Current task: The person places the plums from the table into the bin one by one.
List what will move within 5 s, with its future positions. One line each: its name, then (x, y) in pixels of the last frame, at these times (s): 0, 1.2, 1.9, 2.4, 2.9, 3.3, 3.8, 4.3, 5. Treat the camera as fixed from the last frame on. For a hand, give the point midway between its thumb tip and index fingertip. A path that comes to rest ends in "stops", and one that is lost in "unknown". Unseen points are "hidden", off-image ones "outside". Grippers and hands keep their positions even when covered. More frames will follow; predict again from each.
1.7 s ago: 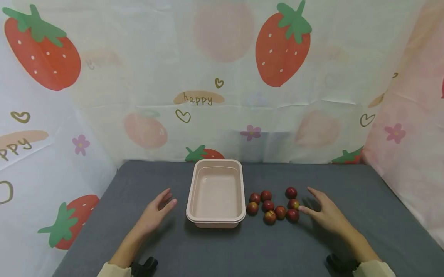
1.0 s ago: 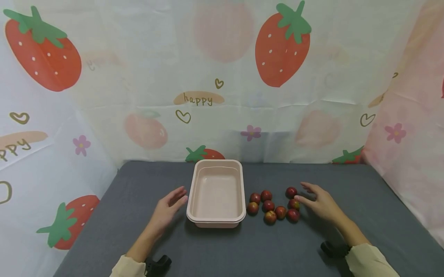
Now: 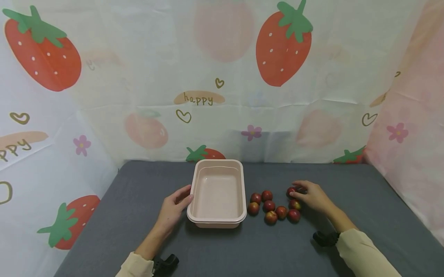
red plum: (291, 192) (292, 191) (287, 180) (277, 169) (261, 164) (246, 163) (235, 165) (229, 166) (229, 169)
right hand: (283, 185) (284, 185) (279, 175) (270, 166) (253, 161) (240, 160) (229, 161) (223, 164) (222, 168)

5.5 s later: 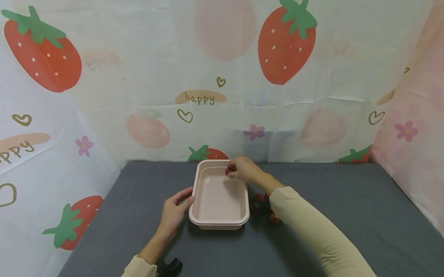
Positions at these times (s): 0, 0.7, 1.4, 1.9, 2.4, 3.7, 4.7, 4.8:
red plum: (230, 172) (217, 218) stops
red and yellow plum: (299, 205) (299, 205) (299, 205) (299, 205) (299, 205) (298, 205) (298, 196) (298, 194)
right hand: (224, 171) (229, 164) (267, 175) (288, 188) (291, 196) (289, 199) (291, 189) (291, 188)

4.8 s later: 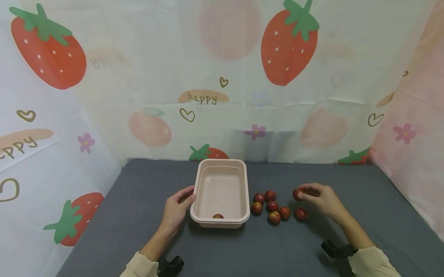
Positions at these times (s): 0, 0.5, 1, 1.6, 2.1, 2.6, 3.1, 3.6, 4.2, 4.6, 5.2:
red and yellow plum: (298, 194) (296, 187) (295, 180) (290, 173) (283, 164) (273, 158) (264, 156) (255, 157) (246, 161) (240, 163) (233, 166)
right hand: (291, 187) (289, 181) (288, 176) (284, 167) (276, 160) (266, 155) (258, 153) (249, 154) (241, 158) (235, 160) (228, 162)

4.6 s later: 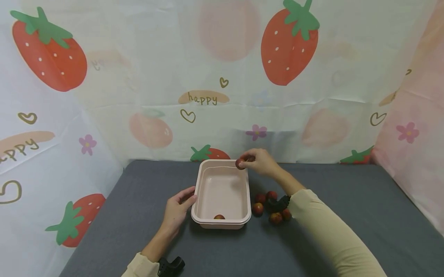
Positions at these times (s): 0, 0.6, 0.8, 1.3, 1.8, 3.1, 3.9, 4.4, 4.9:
red and yellow plum: (241, 164) (234, 167) (233, 168) (230, 170) (230, 173) (233, 181) stops
right hand: (236, 161) (229, 163) (228, 164) (226, 167) (225, 173) (231, 164) (278, 177) (291, 194) (294, 205)

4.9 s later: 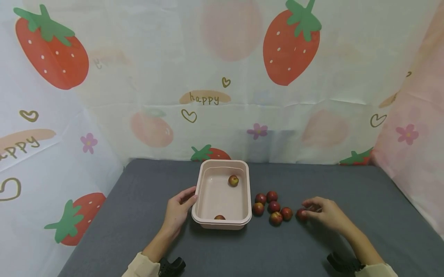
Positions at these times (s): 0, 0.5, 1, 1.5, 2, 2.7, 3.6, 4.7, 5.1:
red plum: (302, 215) (302, 214) (302, 215) (301, 215) (301, 214) (301, 215) (302, 212) (298, 186) (294, 177)
right hand: (293, 205) (292, 208) (292, 208) (292, 209) (291, 208) (292, 208) (293, 206) (292, 180) (287, 172)

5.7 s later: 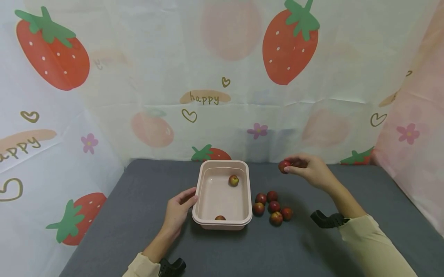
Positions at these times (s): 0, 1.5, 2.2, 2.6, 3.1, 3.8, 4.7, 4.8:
red plum: (285, 167) (253, 158) (232, 159) (226, 163) (222, 168) (220, 174) (220, 181) (218, 179)
right hand: (278, 163) (248, 155) (228, 156) (221, 160) (217, 165) (215, 171) stops

